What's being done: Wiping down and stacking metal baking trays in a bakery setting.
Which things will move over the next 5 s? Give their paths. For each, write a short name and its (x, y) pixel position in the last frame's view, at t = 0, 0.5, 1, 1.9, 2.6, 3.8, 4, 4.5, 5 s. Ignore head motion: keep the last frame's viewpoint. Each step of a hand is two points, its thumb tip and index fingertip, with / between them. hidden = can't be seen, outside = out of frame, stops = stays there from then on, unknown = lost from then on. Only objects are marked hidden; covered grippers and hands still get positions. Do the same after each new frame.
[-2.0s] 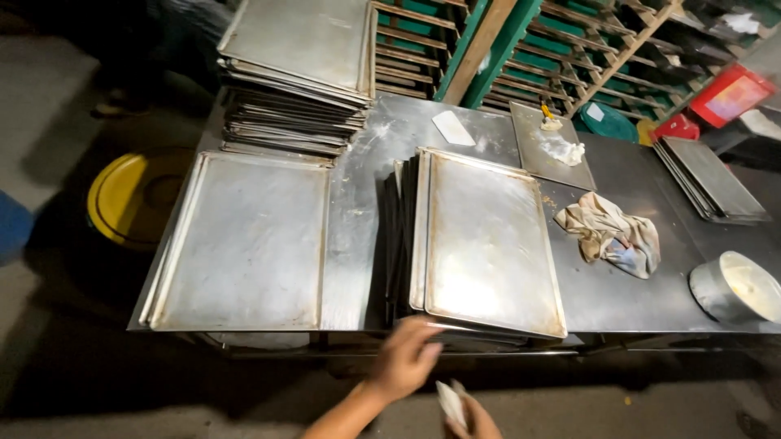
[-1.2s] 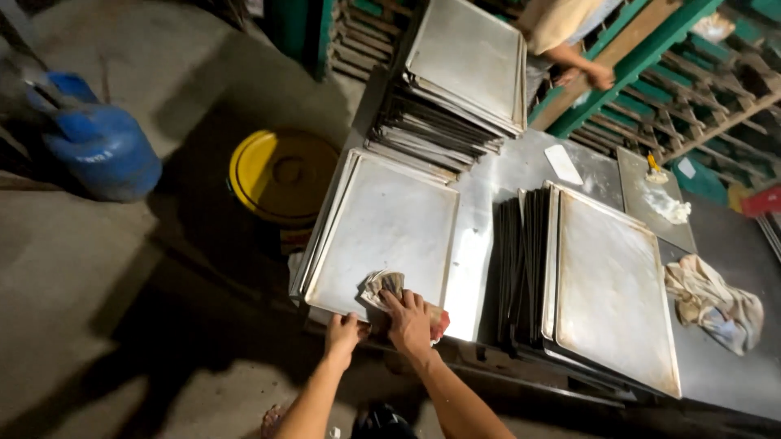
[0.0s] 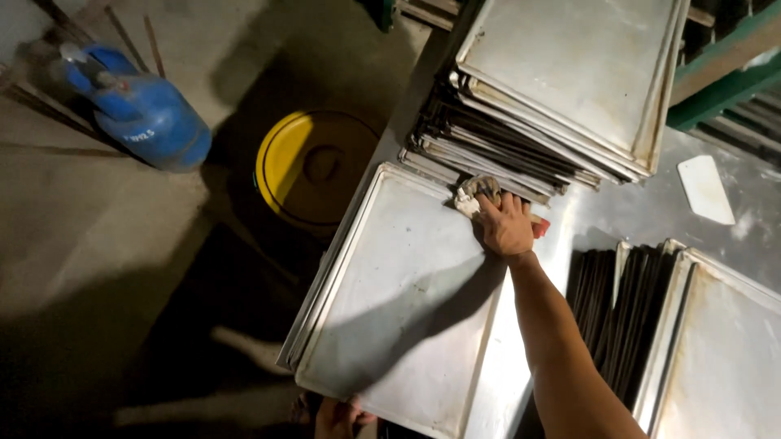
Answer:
folded wiping rag with red print: (488, 202) (436, 247) (334, 371) (424, 174) (338, 338) outside outside (323, 397) (449, 237)
metal baking tray: (405, 299) (394, 303) (378, 321) (409, 304) (386, 312) (409, 412) (358, 324) (315, 399) (362, 362)
left hand: (356, 383)/(349, 372) (359, 371)/(360, 365) (361, 381)/(362, 366) (366, 379)/(358, 364) (356, 375)/(363, 363) outside/(406, 401) (361, 397)/(362, 397) (294, 401)/(328, 410) (346, 437)/(339, 410)
right hand: (485, 218)/(479, 197) (428, 262)/(429, 237) (338, 397)/(324, 376) (414, 182)/(412, 160) (338, 368)/(323, 339) outside outside (324, 428)/(325, 381) (448, 251)/(446, 224)

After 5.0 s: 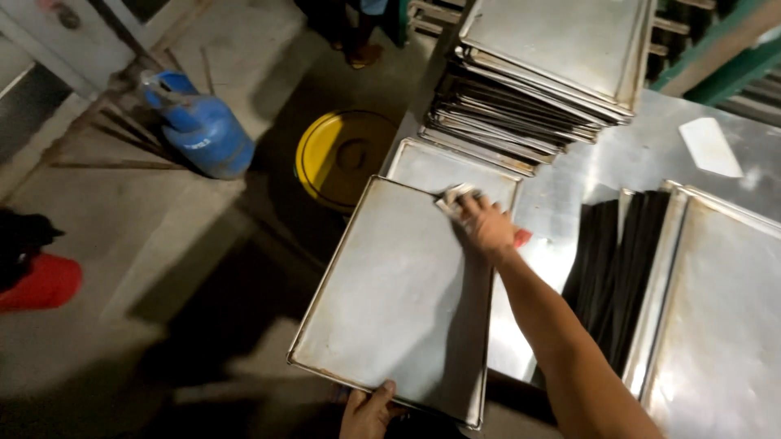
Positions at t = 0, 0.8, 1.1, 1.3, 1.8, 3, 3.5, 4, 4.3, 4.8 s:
folded wiping rag with red print: (467, 207) (317, 350) (343, 272) (400, 205) (343, 272) outside outside outside (546, 333) (444, 280)
metal baking tray: (400, 296) (399, 282) (402, 310) (405, 320) (396, 307) (699, 391) (739, 322) (762, 317) stops
left hand: (388, 379)/(380, 362) (385, 376)/(391, 352) (377, 396)/(379, 371) (377, 404)/(374, 374) (382, 396)/(377, 372) outside (691, 429)/(754, 432) (639, 428)/(650, 415) (359, 394)/(351, 373) (324, 397)/(317, 378)
right hand: (468, 220)/(464, 197) (332, 380)/(311, 346) (347, 288)/(340, 264) (388, 215)/(390, 195) (343, 298)/(342, 267) outside outside outside (541, 347)/(557, 309) (443, 308)/(453, 262)

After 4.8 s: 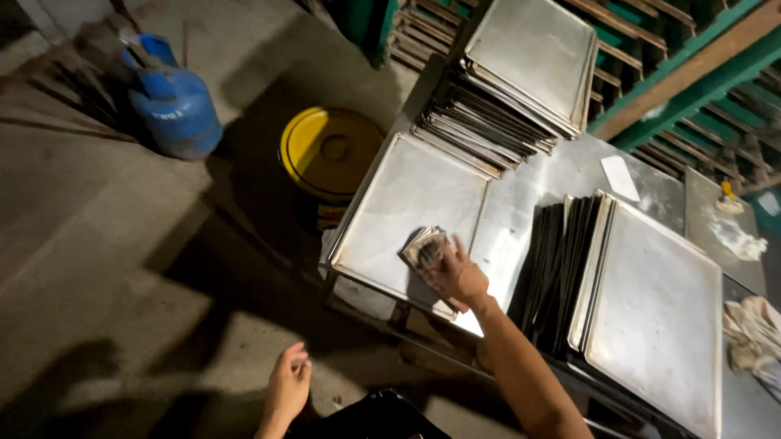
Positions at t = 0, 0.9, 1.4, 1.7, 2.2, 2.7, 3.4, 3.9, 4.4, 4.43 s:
folded wiping rag with red print: (428, 254) (410, 278) (471, 179) (466, 179) (394, 249) (404, 198) (406, 168) (353, 264) (429, 320) (428, 319)
metal baking tray: (412, 222) (416, 234) (407, 245) (406, 241) (414, 239) (416, 241) (415, 247) (415, 237) (408, 229) (406, 227)
left hand: (307, 361)/(300, 344) (385, 313)/(379, 307) (379, 309)/(365, 301) (377, 307)/(368, 300) (379, 306)/(370, 296) (379, 309)/(369, 299) (384, 310)/(372, 301) (384, 304)/(386, 296) (377, 294)/(376, 296) (376, 294)/(375, 297)
right hand: (427, 276)/(436, 240) (417, 301)/(415, 272) (464, 191)/(469, 174) (461, 187)/(468, 171) (399, 269)/(394, 244) (402, 207)/(402, 189) (414, 191)/(400, 164) (366, 269)/(367, 274) (435, 325)/(437, 320) (434, 326)/(437, 321)

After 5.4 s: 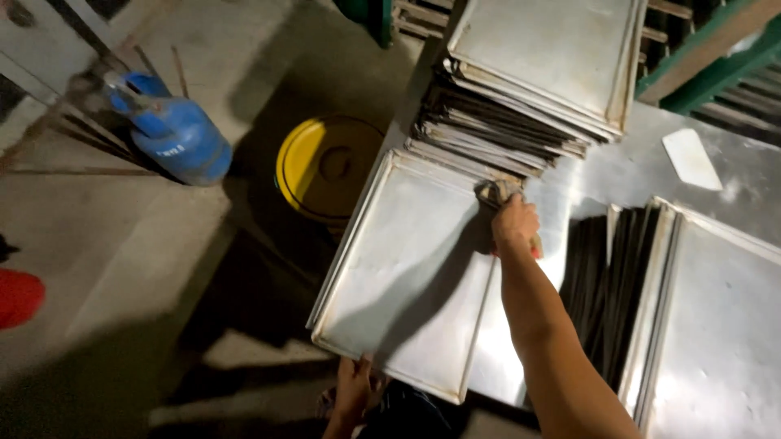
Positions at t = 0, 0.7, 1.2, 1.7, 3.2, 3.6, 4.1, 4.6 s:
folded wiping rag with red print: (502, 200) (354, 305) (419, 180) (351, 299) (327, 355) (411, 255) (452, 218) (282, 361)
metal baking tray: (415, 274) (415, 273) (413, 283) (411, 272) (373, 297) (383, 304) (380, 308) (376, 304)
left hand: (371, 353)/(370, 346) (361, 350)/(353, 337) (361, 357)/(356, 344) (360, 347)/(354, 335) (314, 339)/(348, 330) (344, 369)/(349, 350) (360, 375)/(354, 344) (352, 389)/(359, 359)
right hand: (508, 206)/(514, 203) (386, 319)/(354, 299) (423, 190)/(425, 170) (358, 307)/(356, 286) (336, 396)/(329, 360) (421, 278)/(422, 263) (439, 245)/(456, 214) (326, 380)/(290, 358)

